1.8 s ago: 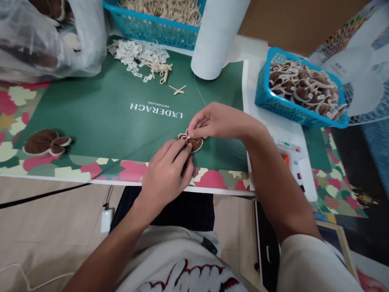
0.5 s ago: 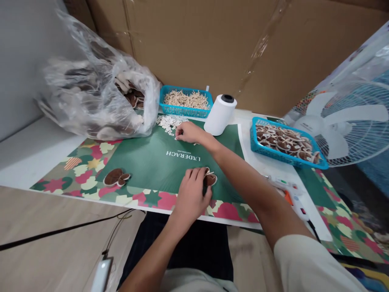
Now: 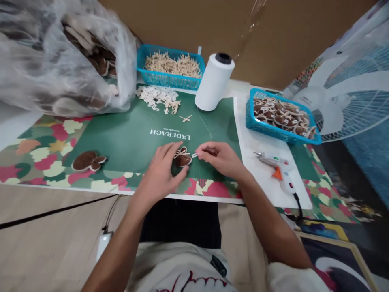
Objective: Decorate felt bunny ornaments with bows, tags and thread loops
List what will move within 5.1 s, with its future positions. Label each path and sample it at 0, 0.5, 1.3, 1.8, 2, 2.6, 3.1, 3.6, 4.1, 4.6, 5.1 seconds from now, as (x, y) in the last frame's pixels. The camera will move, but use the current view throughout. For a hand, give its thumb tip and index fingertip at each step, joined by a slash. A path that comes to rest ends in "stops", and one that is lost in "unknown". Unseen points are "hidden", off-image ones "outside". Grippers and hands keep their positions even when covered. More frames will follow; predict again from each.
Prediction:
small white tag: (194, 155) (189, 160) (190, 159) hidden hidden hidden hidden hidden (183, 158) (187, 167) (186, 168)
left hand: (184, 165)/(185, 143) (185, 163)/(187, 146) (187, 158)/(187, 148) (186, 158)/(188, 149) (185, 157)/(189, 148) (184, 157)/(188, 145) (184, 158)/(178, 139) (182, 159)/(178, 128) (183, 159)/(166, 125) (189, 169)/(174, 140) (188, 168)/(171, 151)
right hand: (198, 152)/(198, 155) (192, 158)/(189, 161) (191, 157)/(189, 160) (194, 167)/(186, 160) (192, 169)/(184, 159) (190, 170)/(184, 158) (190, 171)/(183, 158) (189, 171)/(182, 159) (189, 169)/(185, 157) (187, 166)/(183, 167) (191, 167)/(182, 169)

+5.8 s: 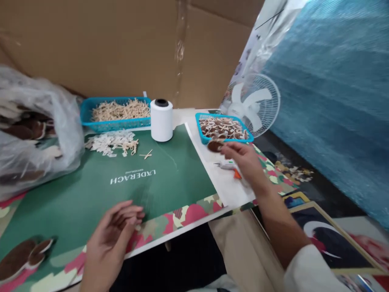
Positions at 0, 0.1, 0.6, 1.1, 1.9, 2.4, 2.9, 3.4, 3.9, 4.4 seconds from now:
brown felt bunny: (215, 146) (231, 127) (220, 128) hidden hidden hidden hidden hidden hidden hidden
brown felt bunny: (24, 260) (24, 260) (24, 260) (87, 232) (165, 197) (169, 196) stops
white hot glue gun: (234, 169) (234, 169) (234, 169) (234, 169) (244, 165) (204, 182) (199, 183) stops
left hand: (136, 216)/(131, 205) (133, 217)/(132, 209) (141, 219)/(140, 212) (73, 241)/(59, 233) (169, 210)/(174, 199) (178, 217)/(179, 202) stops
right hand: (220, 148)/(219, 149) (234, 128)/(231, 134) (218, 129)/(223, 135) (190, 183)/(193, 189) (247, 175)/(247, 179) (198, 193)/(196, 189) (195, 196)/(197, 197) (196, 195)/(201, 198) stops

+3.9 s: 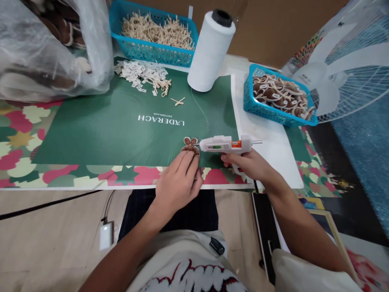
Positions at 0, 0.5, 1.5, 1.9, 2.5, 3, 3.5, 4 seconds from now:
white hot glue gun: (227, 146) (227, 148) (233, 158) (232, 158) (234, 157) stops
left hand: (198, 171)/(203, 156) (198, 170)/(202, 156) (198, 169)/(199, 161) (198, 170)/(200, 161) (198, 169)/(201, 161) (198, 170)/(201, 160) (198, 170)/(200, 162) (198, 169)/(199, 163)
right hand: (221, 157)/(226, 163) (220, 158)/(224, 165) (224, 169)/(224, 169) (226, 169)/(229, 174) (227, 169)/(234, 176) (230, 169)/(233, 174) (229, 168)/(232, 174) (228, 168)/(229, 174)

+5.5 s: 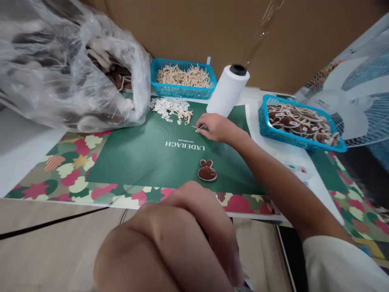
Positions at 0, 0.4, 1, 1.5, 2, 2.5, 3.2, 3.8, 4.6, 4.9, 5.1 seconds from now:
cream string bow: (198, 127) (207, 144) (210, 161) (209, 163) stops
right hand: (198, 131)/(196, 130) (210, 143)/(206, 146) (213, 162)/(211, 163) (212, 162)/(211, 165) (212, 163)/(211, 166) (217, 162)/(210, 166) (217, 163)/(212, 163) (200, 130)/(195, 130) (179, 121)/(177, 123) (224, 166)/(225, 167) (226, 174)/(224, 175)

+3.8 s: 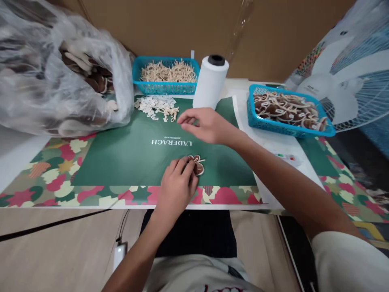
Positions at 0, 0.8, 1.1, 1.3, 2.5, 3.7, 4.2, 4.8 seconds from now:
small white tag: hidden hidden (207, 164) (209, 170) (203, 171) (203, 171) (203, 171) (198, 169)
left hand: (192, 171)/(198, 162) (190, 172)/(196, 159) (190, 171)/(188, 149) (193, 171)/(191, 152) (195, 171)/(200, 157) (197, 171)/(198, 157) (194, 170)/(196, 156) (189, 170)/(189, 154)
right hand: (183, 126)/(178, 127) (163, 119)/(161, 121) (207, 161)/(209, 162) (211, 168)/(210, 170) (212, 179)/(204, 169) (203, 184)/(198, 167) (201, 184)/(196, 169) (198, 173)/(198, 164)

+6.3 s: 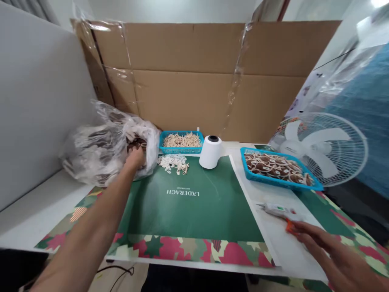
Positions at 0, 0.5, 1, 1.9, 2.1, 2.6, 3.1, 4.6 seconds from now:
brown felt bunny with white back: hidden hidden hidden (191, 206) (191, 206) (188, 207) (190, 206) (189, 220)
white thread strand: (213, 185) (213, 185) (213, 185) (213, 185) (213, 187) (215, 121) (223, 198) (223, 198)

